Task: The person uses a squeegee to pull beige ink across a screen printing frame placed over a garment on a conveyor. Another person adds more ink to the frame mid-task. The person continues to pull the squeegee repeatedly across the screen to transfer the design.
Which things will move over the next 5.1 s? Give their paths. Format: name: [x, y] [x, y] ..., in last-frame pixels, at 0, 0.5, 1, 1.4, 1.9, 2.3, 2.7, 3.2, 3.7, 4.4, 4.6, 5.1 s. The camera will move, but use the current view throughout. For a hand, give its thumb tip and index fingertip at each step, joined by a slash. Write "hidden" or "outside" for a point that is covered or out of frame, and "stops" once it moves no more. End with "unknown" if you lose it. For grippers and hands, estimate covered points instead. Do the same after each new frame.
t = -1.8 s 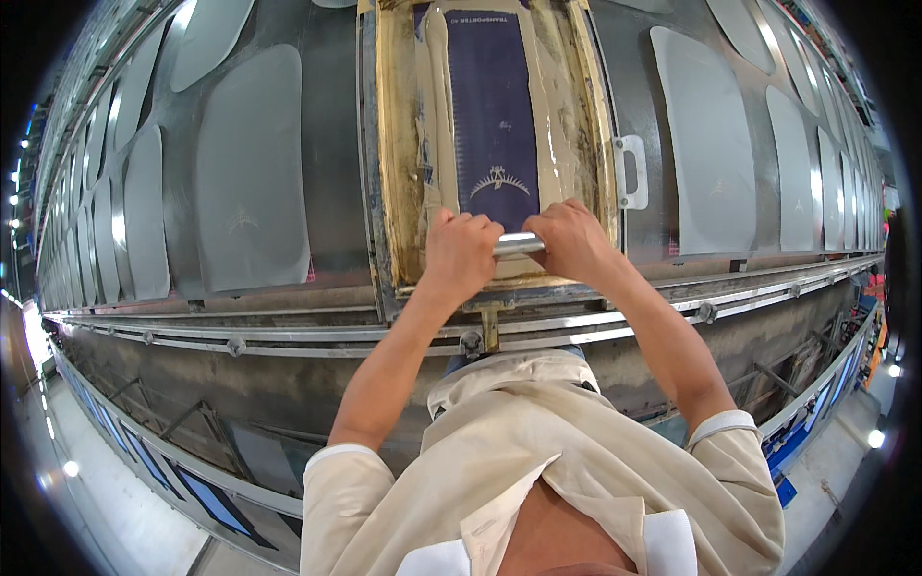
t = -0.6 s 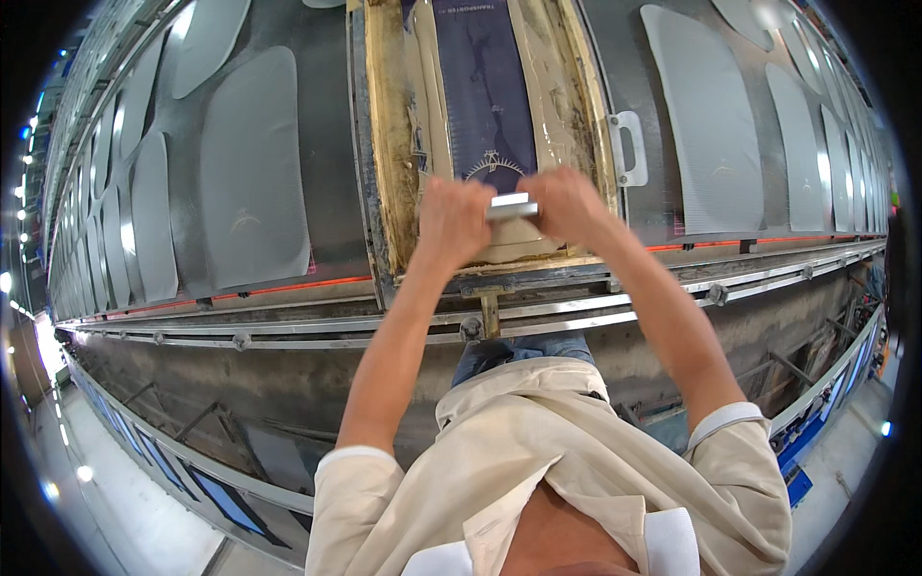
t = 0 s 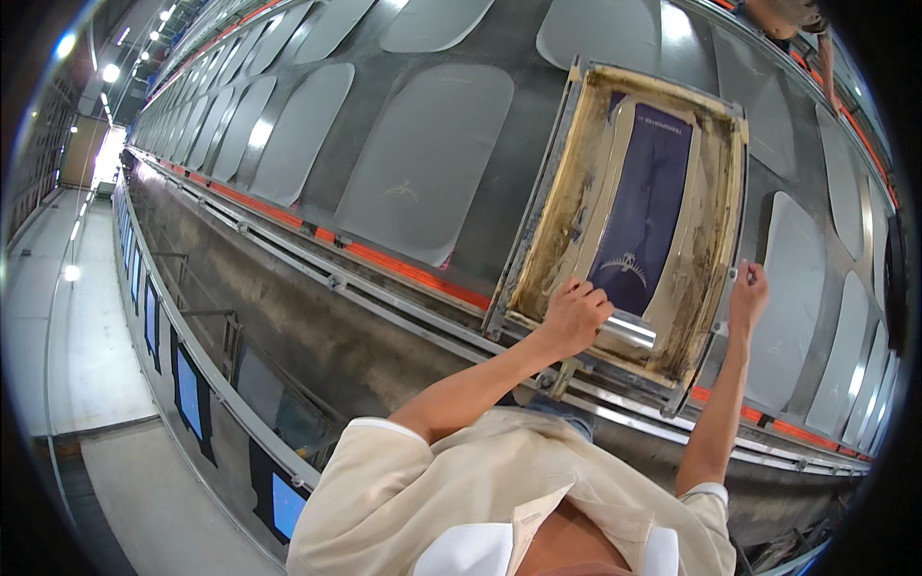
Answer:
squeegee with metal handle: [619, 328] [425, 255] [426, 229] [487, 70] [485, 87] [416, 243] [487, 79] [485, 72] [421, 236] [359, 217] [301, 191] [293, 196]
wooden screen printing frame: [634, 223] [473, 153] [473, 161] [461, 159] [461, 159] [461, 159] [461, 159] [461, 159] [461, 159] [412, 135] [348, 128] [349, 136]
left hand: [593, 320]/[602, 312] [405, 257]/[414, 247] [406, 224]/[417, 217] [471, 77]/[473, 69] [473, 96]/[473, 88] [402, 239]/[409, 229] [468, 88]/[471, 79] [474, 84]/[476, 73] [406, 240]/[410, 226] [342, 214]/[349, 208] [293, 197]/[295, 188] [285, 196]/[287, 189]
right hand: [739, 262]/[739, 270] [568, 177]/[575, 183] [558, 183]/[566, 191] [493, 75]/[506, 65] [492, 98]/[500, 93] [432, 248]/[432, 238] [491, 94]/[499, 87] [493, 87]/[500, 79] [438, 227]/[447, 210] [474, 147]/[487, 156] [388, 128]/[400, 133] [377, 132]/[386, 139]

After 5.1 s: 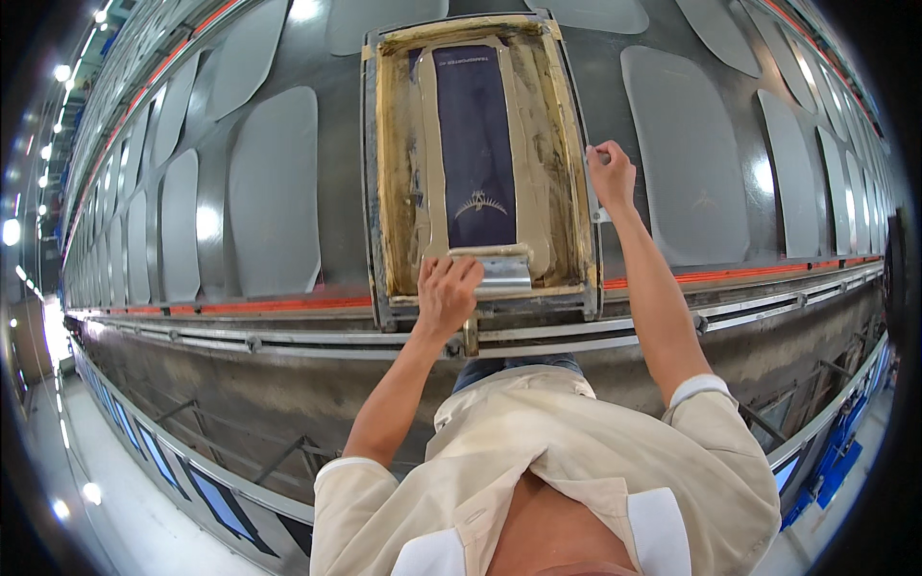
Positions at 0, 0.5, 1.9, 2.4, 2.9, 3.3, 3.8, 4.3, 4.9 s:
squeegee with metal handle: [491, 272] [465, 46] [457, 34] [482, 126] [505, 264] [486, 275] [293, 304] [286, 223] [289, 79]
wooden screen printing frame: [480, 161] [476, 168] [476, 168] [476, 168] [487, 161] [468, 152] [310, 186] [315, 188] [303, 190]
left hand: [465, 279]/[476, 267] [453, 59]/[449, 45] [451, 46]/[448, 36] [466, 139]/[461, 134] [474, 269]/[480, 260] [449, 278]/[458, 269] [284, 313]/[282, 300] [271, 230]/[273, 219] [283, 95]/[284, 84]
right hand: [588, 147]/[595, 154] [482, 56]/[484, 38] [476, 45]/[478, 36] [499, 138]/[500, 128] [601, 148]/[614, 144] [588, 138]/[596, 146] [373, 157]/[386, 165] [367, 161]/[383, 157] [299, 88]/[303, 78]

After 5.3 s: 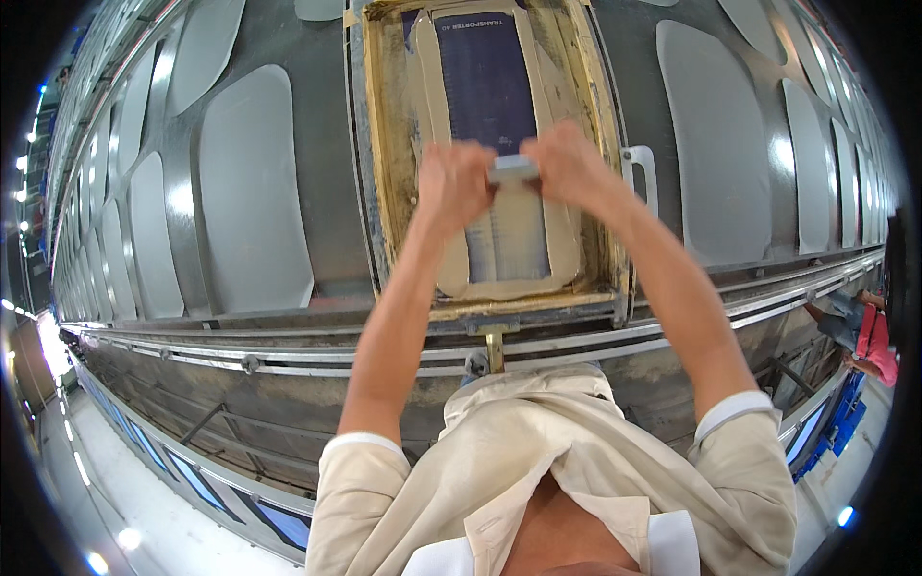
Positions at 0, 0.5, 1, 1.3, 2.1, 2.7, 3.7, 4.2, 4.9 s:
squeegee with metal handle: [511, 170] [496, 89] outside [500, 103] [511, 281] [270, 323] [244, 65] [264, 238] [246, 72]
wooden screen printing frame: [493, 144] [493, 144] [493, 144] [493, 144] [478, 128] [271, 184] [283, 197] stops
left hand: [490, 182]/[489, 170] [478, 101]/[474, 87] [465, 14]/[459, 0] [485, 121]/[480, 108] [467, 281]/[479, 274] [260, 328]/[258, 318] [237, 84]/[238, 69] [252, 246]/[249, 239] [236, 89]/[236, 77]
right hand: [535, 180]/[537, 168] [517, 101]/[522, 90] [498, 11]/[495, 1] [519, 116]/[526, 106] [633, 122]/[640, 132] [338, 156]/[353, 162] [254, 74]/[262, 60] [282, 241]/[280, 233] [264, 77]/[267, 66]

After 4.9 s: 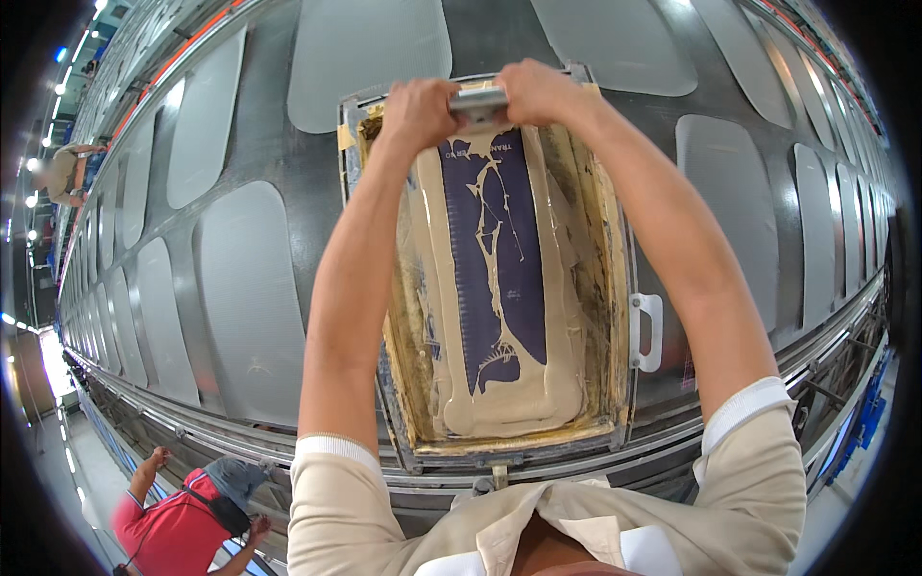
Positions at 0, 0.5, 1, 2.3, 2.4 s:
squeegee with metal handle: [477, 102] [498, 198] [523, 402] [299, 407] [293, 390]
wooden screen printing frame: [493, 271] [493, 271] [491, 278] [314, 292] [314, 294]
left hand: [461, 121]/[458, 103] [480, 221]/[474, 208] [500, 412]/[505, 403] [283, 410]/[283, 403] [277, 394]/[275, 387]
right hand: [507, 119]/[506, 105] [527, 215]/[527, 204] [625, 300]/[637, 279] [392, 298]/[408, 301] [390, 295]/[407, 297]

